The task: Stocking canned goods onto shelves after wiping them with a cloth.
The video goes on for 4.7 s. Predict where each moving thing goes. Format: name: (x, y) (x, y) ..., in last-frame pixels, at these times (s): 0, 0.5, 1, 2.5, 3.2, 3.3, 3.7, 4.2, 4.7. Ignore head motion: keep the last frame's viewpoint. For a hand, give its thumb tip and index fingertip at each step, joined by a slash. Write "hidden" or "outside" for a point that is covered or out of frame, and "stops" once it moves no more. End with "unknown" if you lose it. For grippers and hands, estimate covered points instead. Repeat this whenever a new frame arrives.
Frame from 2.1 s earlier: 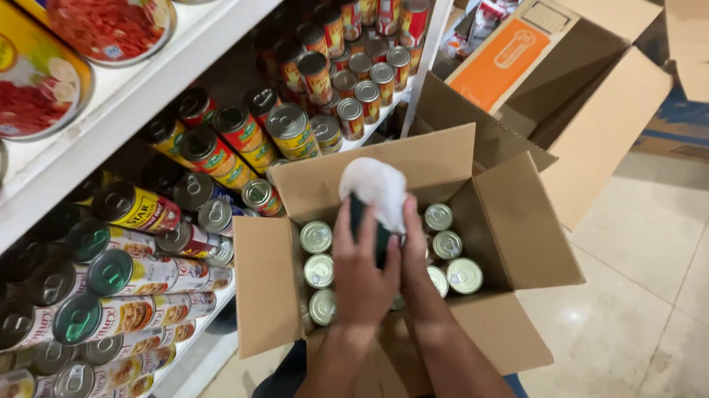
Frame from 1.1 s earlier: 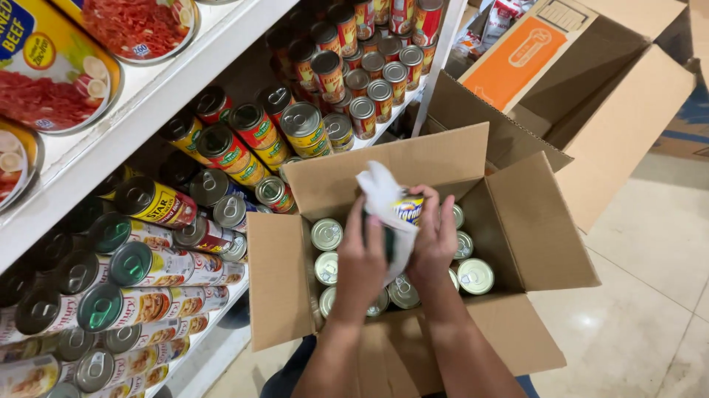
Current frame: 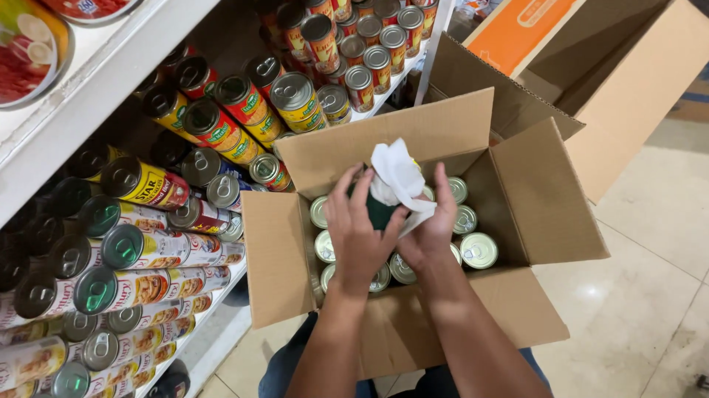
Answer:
white cloth with green scouring pad: (394, 186) (375, 202) (357, 206) (364, 239) (320, 215) (303, 219) (300, 213) (311, 205) (395, 206)
yellow Argentina corned beef can: (414, 177) (399, 188) (377, 200) outside hidden hidden hidden hidden hidden
left hand: (401, 207)/(365, 172) (368, 201)/(356, 173) (350, 200)/(339, 182) (367, 258)/(343, 230) (321, 218)/(293, 204) (291, 213)/(276, 203) (278, 204)/(271, 190) (298, 197)/(286, 188) (421, 230)/(413, 200)
right hand: (447, 168)/(386, 162) (418, 167)/(406, 166) (392, 181)/(391, 168) unknown

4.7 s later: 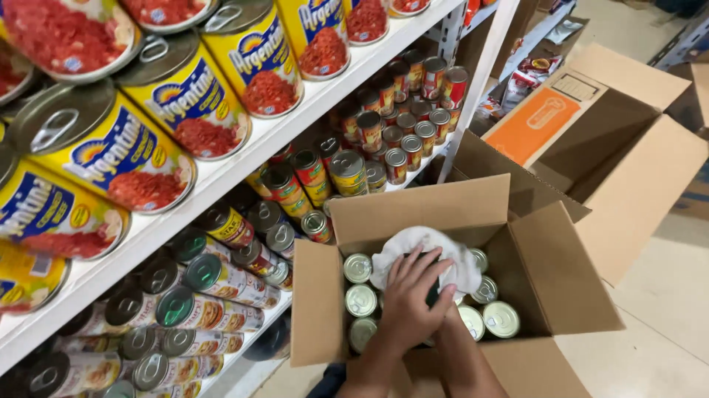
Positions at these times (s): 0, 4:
white cloth with green scouring pad: (427, 261) (428, 297)
left hand: (448, 284)/(442, 257) outside
right hand: (436, 265)/(424, 249) (421, 249)/(401, 250)

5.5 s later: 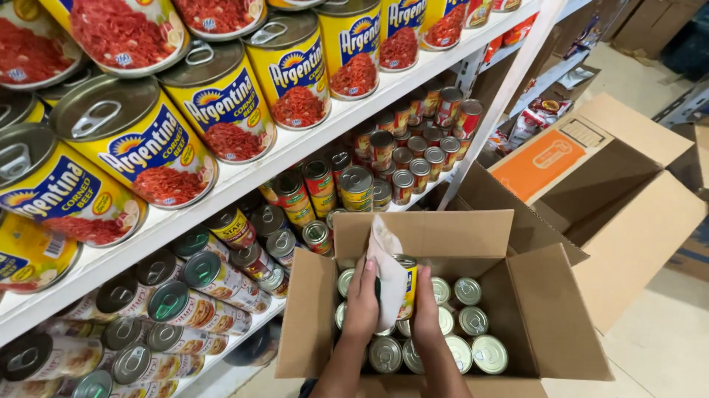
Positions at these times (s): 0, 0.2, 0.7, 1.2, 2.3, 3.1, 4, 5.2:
white cloth with green scouring pad: (385, 271) (411, 262) (393, 277) (399, 280) (400, 262) (404, 260) (365, 286) (374, 284)
yellow Argentina corned beef can: (404, 286) (408, 284) (418, 277) (425, 279) hidden hidden (397, 279) (396, 275)
left hand: (375, 264)/(377, 246) (398, 279)/(390, 250) (386, 275)/(381, 252) (400, 286)/(386, 249) (403, 279)/(381, 253) (411, 282)/(398, 250) (359, 284)/(362, 268) (382, 276)/(379, 260)
right hand: (432, 268)/(398, 261) (440, 266)/(411, 254) (443, 268)/(402, 258) (450, 266)/(407, 258) (428, 270)/(399, 260) (437, 267)/(402, 254) (377, 304)/(400, 262) (387, 295)/(399, 256)

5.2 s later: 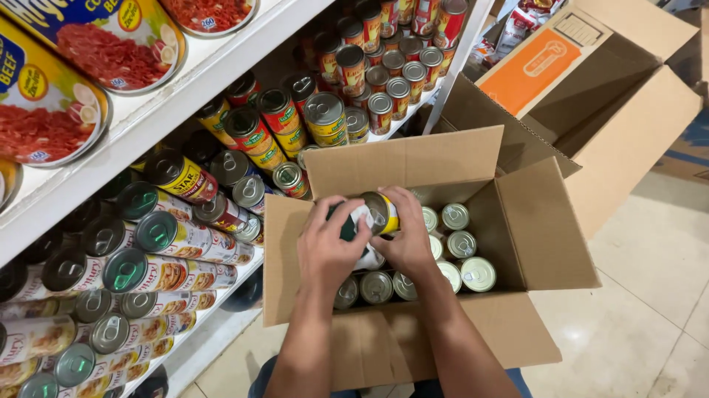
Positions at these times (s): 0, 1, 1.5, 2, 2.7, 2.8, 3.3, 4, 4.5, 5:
white cloth with green scouring pad: (354, 227) (364, 222) (406, 213) (364, 207) (365, 209) (364, 207) (388, 205) (399, 207) (399, 203) (386, 217)
yellow Argentina corned beef can: (380, 213) (382, 216) (382, 215) (383, 214) (385, 221) (384, 225) (402, 201) hidden hidden (410, 209)
left hand: (363, 217)/(358, 199) (370, 216)/(366, 191) (404, 222)/(386, 184) (349, 207)/(355, 185) (350, 201)/(360, 185) (345, 201)/(361, 189) (383, 207)/(366, 180) (395, 215)/(369, 183) (398, 221)/(369, 190) (366, 213)/(382, 201)
right hand: (371, 235)/(381, 193) (368, 232)/(373, 193) (411, 197)/(390, 184) (385, 215)/(376, 195) (383, 216)/(380, 201) (376, 216)/(383, 198) (407, 202)/(397, 196) (406, 198)/(387, 189) (409, 202)/(399, 185) (440, 190)/(404, 188)

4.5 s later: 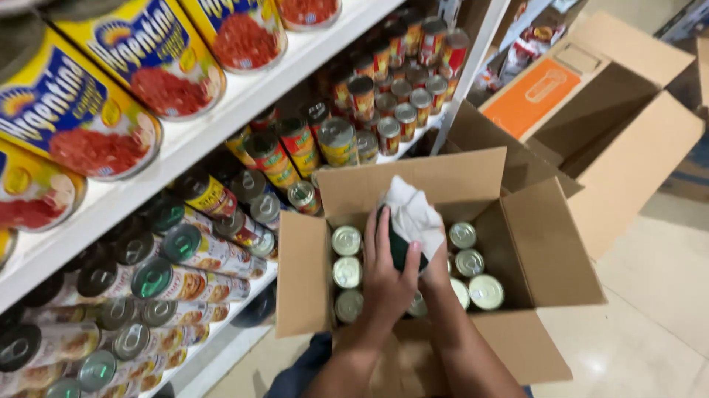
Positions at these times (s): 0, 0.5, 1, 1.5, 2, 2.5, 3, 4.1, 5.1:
white cloth with green scouring pad: (411, 224) (399, 238) (419, 234) (417, 232) (375, 225) (379, 230) (378, 248) (385, 248) (390, 253)
yellow Argentina corned beef can: hidden (422, 231) (433, 226) (444, 221) (449, 222) (460, 206) outside outside outside
left hand: (410, 241)/(382, 211) (380, 233)/(395, 222) (431, 261)/(394, 222) (405, 255)/(414, 235) (377, 241)/(380, 219) (375, 241)/(374, 219) (373, 249)/(374, 227) (381, 252)/(380, 230) (384, 256)/(383, 233)
right hand: (421, 223)/(412, 207) (452, 213)/(416, 210) (423, 223)/(403, 210) (462, 213)/(421, 210) (480, 209)/(447, 198) (450, 212)/(475, 173) outside outside outside

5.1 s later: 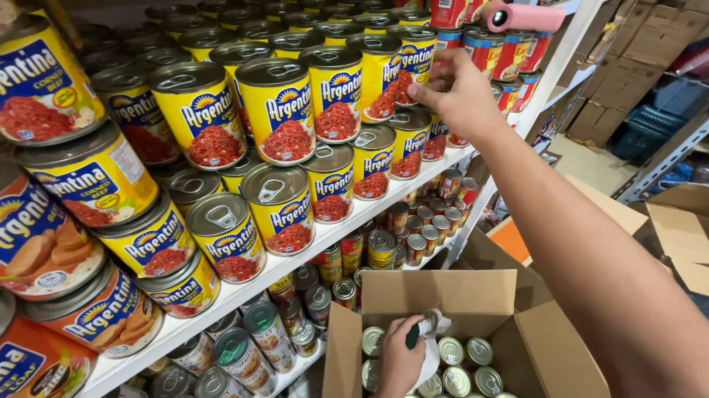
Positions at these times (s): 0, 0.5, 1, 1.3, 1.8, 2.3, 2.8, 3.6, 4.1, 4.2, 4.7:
white cloth with green scouring pad: (427, 335) (420, 331) (425, 330) (422, 325) (419, 323) (422, 328) (426, 331) (426, 327) (412, 316) (408, 321) (388, 281)
yellow Argentina corned beef can: (378, 77) (378, 77) (399, 72) outside outside outside outside outside hidden hidden hidden
yellow Argentina corned beef can: (415, 63) (400, 71) (400, 71) (400, 71) (400, 71) (416, 73) outside outside hidden hidden hidden
left hand: (421, 338)/(420, 317) (414, 336)/(414, 314) (420, 338)/(419, 315) (419, 325)/(418, 309) (421, 331)/(418, 312) (419, 335)/(416, 315) (419, 341)/(418, 318) (421, 337)/(418, 315) (410, 320)/(403, 299) (407, 318)/(399, 297) (379, 286)/(370, 276)
right hand: (412, 90)/(436, 57) (394, 82)/(405, 25) (391, 95)/(433, 40) (406, 9)/outside (278, 8)/outside (408, 76)/(445, 35) outside outside (450, 26)/(451, 31) (487, 125)/(481, 125) (455, 343)/(451, 334)

